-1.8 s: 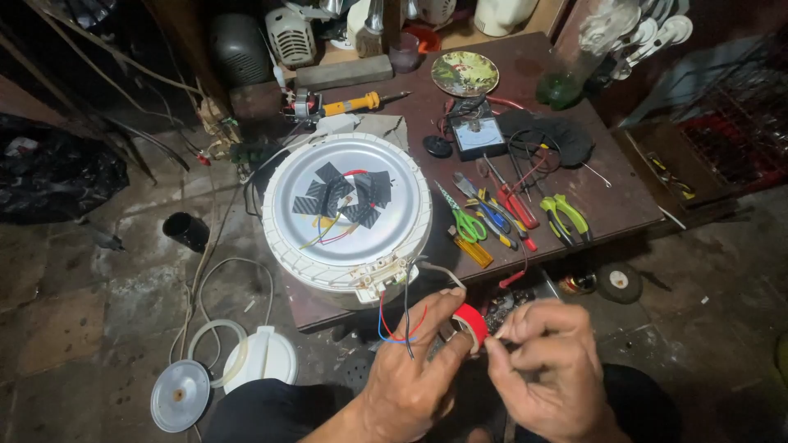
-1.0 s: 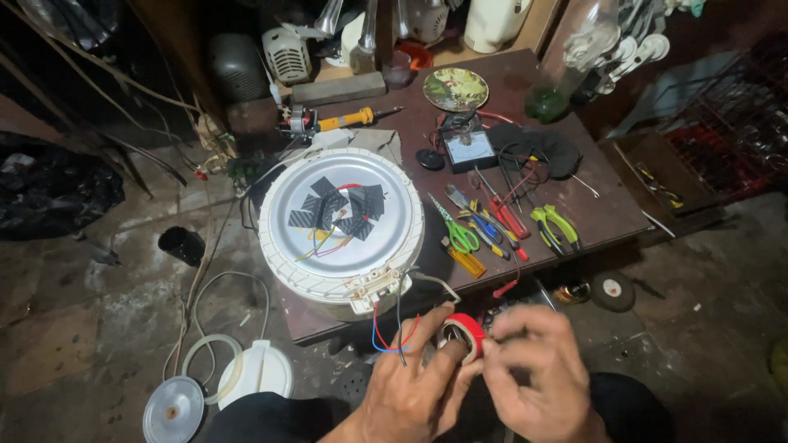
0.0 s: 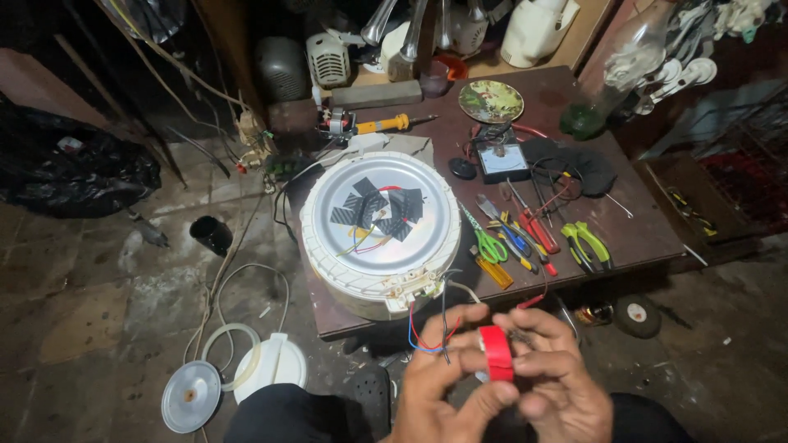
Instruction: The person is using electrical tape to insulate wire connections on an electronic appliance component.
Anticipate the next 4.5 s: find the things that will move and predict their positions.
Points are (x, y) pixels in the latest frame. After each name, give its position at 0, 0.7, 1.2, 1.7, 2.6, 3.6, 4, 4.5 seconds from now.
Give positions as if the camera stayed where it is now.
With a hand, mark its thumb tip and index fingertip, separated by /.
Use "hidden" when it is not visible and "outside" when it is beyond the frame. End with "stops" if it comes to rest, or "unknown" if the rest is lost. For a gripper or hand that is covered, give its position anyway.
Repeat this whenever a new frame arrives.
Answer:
red electrical tape roll: (495, 354) (505, 310) (468, 298) (472, 296) (431, 251) (401, 257) (394, 299) (406, 329)
thin black wire: (445, 317) (445, 317) (445, 322) (466, 290) (460, 314) (455, 296) (480, 292) (478, 287)
left hand: (516, 391)/(508, 363) (448, 390)/(447, 401) (429, 296)/(421, 274) (433, 289)/(422, 282) (417, 291)/(380, 305) (405, 358)/(406, 310) (416, 316)/(395, 263) (417, 292)/(420, 287)
right hand: (531, 404)/(516, 372) (522, 334)/(537, 311) (485, 317)/(496, 293) (486, 314)/(500, 290) (440, 295)/(453, 284) (428, 288)/(431, 276) (433, 286)/(429, 282) (427, 294)/(424, 290)

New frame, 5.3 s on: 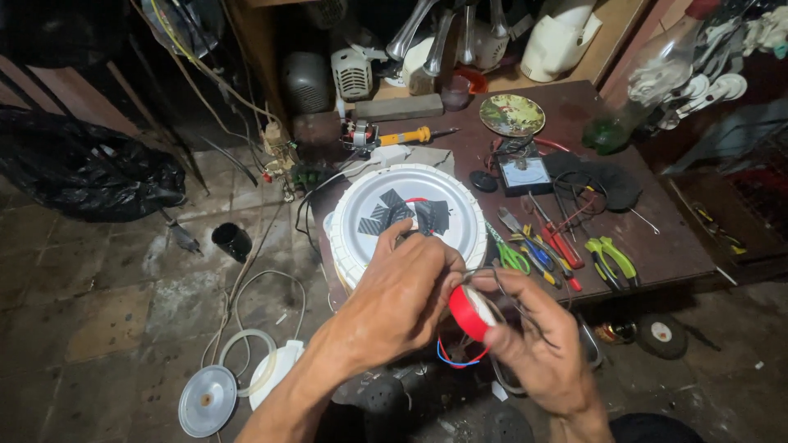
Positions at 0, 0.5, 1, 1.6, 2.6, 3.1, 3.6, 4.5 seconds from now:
red electrical tape roll: (475, 313) (489, 308) (488, 296) (471, 255) (434, 281) (443, 320) (446, 331) (486, 302)
thin black wire: (508, 292) (534, 315) (504, 326) (469, 257) (478, 296) (509, 287) (484, 281) (504, 279)
left hand: (454, 276)/(453, 281) (465, 297)/(468, 292) (457, 288)/(467, 288) (453, 280)/(457, 275) (444, 280)/(448, 234) (434, 278)/(450, 271) (456, 288)/(449, 289) (459, 287)/(462, 285)
right hand: (490, 331)/(476, 280) (477, 329)/(470, 293) (468, 300)/(464, 270) (467, 284)/(496, 265) (465, 299)/(465, 295) (470, 292)/(463, 292) (457, 290)/(468, 291) (462, 312)/(459, 265)

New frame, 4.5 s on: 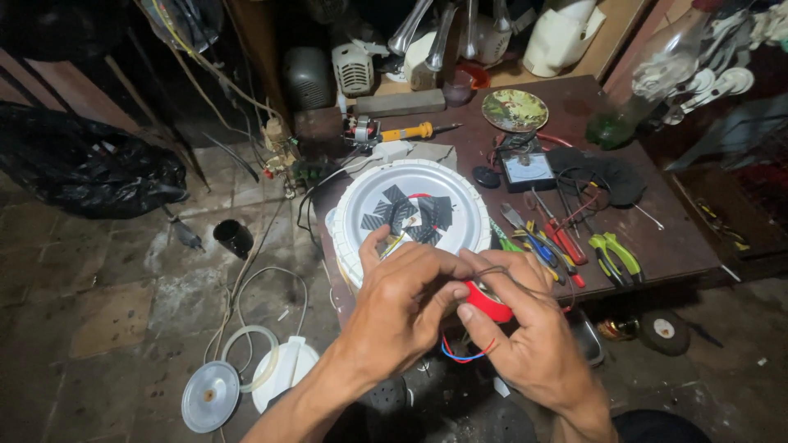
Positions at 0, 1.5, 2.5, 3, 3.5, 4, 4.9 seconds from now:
red electrical tape roll: (489, 299) (489, 278) (490, 288) (495, 280) (480, 243) (490, 247) (490, 252)
green-handled scissors: (506, 241) (506, 241) (506, 241) (506, 241) (517, 250) (575, 345) (502, 351)
thin black wire: (507, 276) (477, 256) (501, 316) (512, 330) (501, 258) (505, 268) (505, 273)
yellow and black pliers: (544, 241) (544, 241) (557, 224) stops
left hand: (462, 284)/(465, 282) (470, 268)/(455, 270) (479, 297)/(484, 273) (482, 302)/(471, 290) (472, 256)/(463, 262) (482, 258)/(478, 262) (483, 257)/(474, 266)
right hand: (465, 309)/(462, 262) (585, 271)/(586, 261) (558, 246)/(565, 234) (527, 261)/(526, 253) (528, 282)/(524, 268) (580, 363)/(582, 332) (505, 367)/(500, 344)

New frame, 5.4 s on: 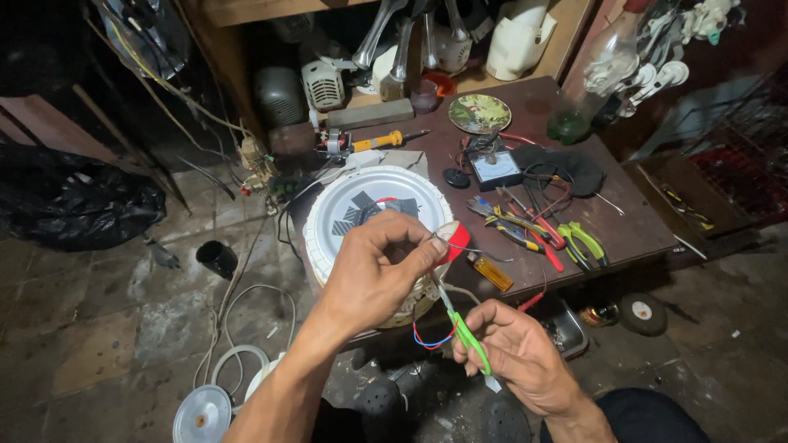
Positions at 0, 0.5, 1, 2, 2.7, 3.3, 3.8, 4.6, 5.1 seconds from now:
red electrical tape roll: (452, 241) (452, 235) (454, 242) (510, 206) stops
green-handled scissors: (465, 332) (473, 338) (501, 245) hidden (475, 243) stops
yellow lighter: (491, 272) (491, 272) (491, 272) (491, 272) (491, 272) (491, 272) (491, 272) (492, 276) (464, 308)
thin black wire: (468, 250) (467, 244) (470, 270) (440, 276) (367, 307) (379, 301) (388, 292) (418, 258) (402, 240)
left hand: (442, 243)/(437, 256) (440, 243)/(437, 256) (442, 254)/(444, 255) (430, 265)/(431, 258) (407, 272)/(415, 277) (416, 267)/(408, 265) (422, 272)/(418, 263) (423, 241)/(426, 237) (420, 233)/(424, 234)
right hand: (476, 351)/(467, 331) (490, 367)/(468, 337) (511, 258)/(505, 258) (462, 278)/(475, 234) (426, 284)/(440, 258) (426, 279)/(444, 259) (432, 280)/(441, 264) (489, 278)/(507, 232) (458, 293)/(454, 282)

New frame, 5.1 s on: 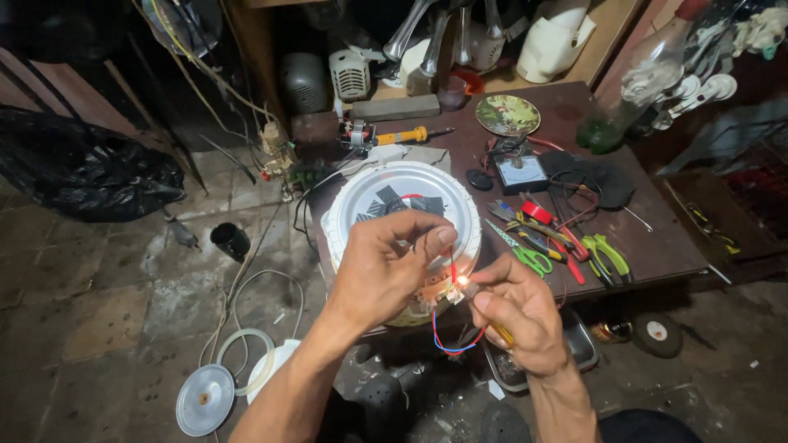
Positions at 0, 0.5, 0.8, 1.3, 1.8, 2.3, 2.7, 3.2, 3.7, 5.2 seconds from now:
yellow lighter: (489, 315) (485, 316) (482, 317) (481, 322) (467, 296) (462, 316) (513, 270) (494, 271) stops
thin black wire: (431, 240) (422, 247) (421, 248) (429, 257) (416, 266) (410, 268) (387, 275) (380, 257) (389, 267) (396, 265)
left hand: (451, 234)/(454, 235) (453, 240)/(456, 235) (452, 242)/(455, 237) (456, 243)/(457, 245) (445, 253)/(445, 258) (436, 252)/(436, 253) (387, 294)/(383, 284) (385, 256)/(382, 268) (374, 248)/(365, 264) (381, 239)/(388, 223)
right hand: (482, 298)/(477, 287) (473, 290)/(471, 282) (473, 293)/(471, 282) (448, 292)/(468, 269) (450, 276)/(446, 285) (447, 295)/(483, 237) (512, 268)/(519, 253) (505, 249)/(511, 230) (398, 243)/(385, 243) (402, 224)/(387, 222)

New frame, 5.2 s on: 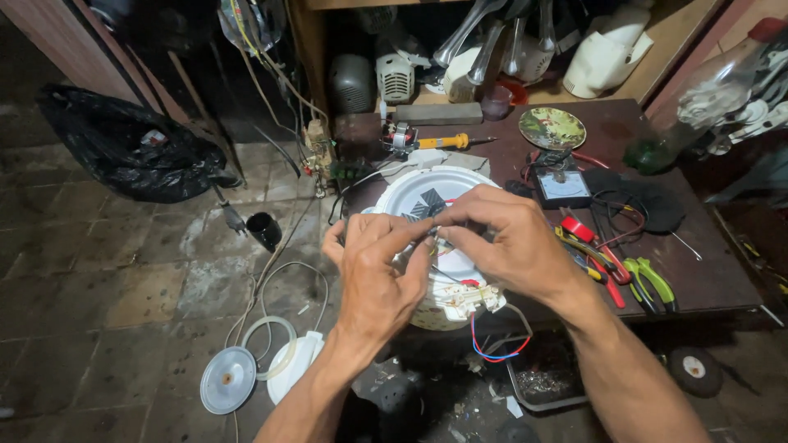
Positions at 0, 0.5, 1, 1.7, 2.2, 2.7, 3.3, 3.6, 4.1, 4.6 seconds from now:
thin black wire: (440, 269) (436, 258) (434, 259) (430, 269) (426, 272) (409, 267) (419, 274) (415, 272) (413, 274) (433, 270)
thin yellow wire: (437, 237) hidden hidden (436, 245) (428, 240) (424, 241) (419, 242) (426, 243) (408, 253) (437, 222)
left hand: (428, 242)/(435, 227) (429, 246)/(433, 236) (426, 250)/(431, 240) (427, 250)/(427, 232) (420, 241)/(413, 210) (398, 241)/(404, 228) (409, 233)/(412, 224) (400, 239)/(396, 229) (394, 238)/(390, 227) (437, 236)/(439, 234)
right hand: (450, 229)/(436, 226) (452, 254)/(433, 256) (441, 259)/(435, 258) (461, 235)/(441, 241) (448, 251)/(440, 252) (422, 259)/(425, 260) (421, 230)/(423, 231) (432, 211)/(425, 210) (424, 252)/(422, 254) (442, 223)/(436, 221)

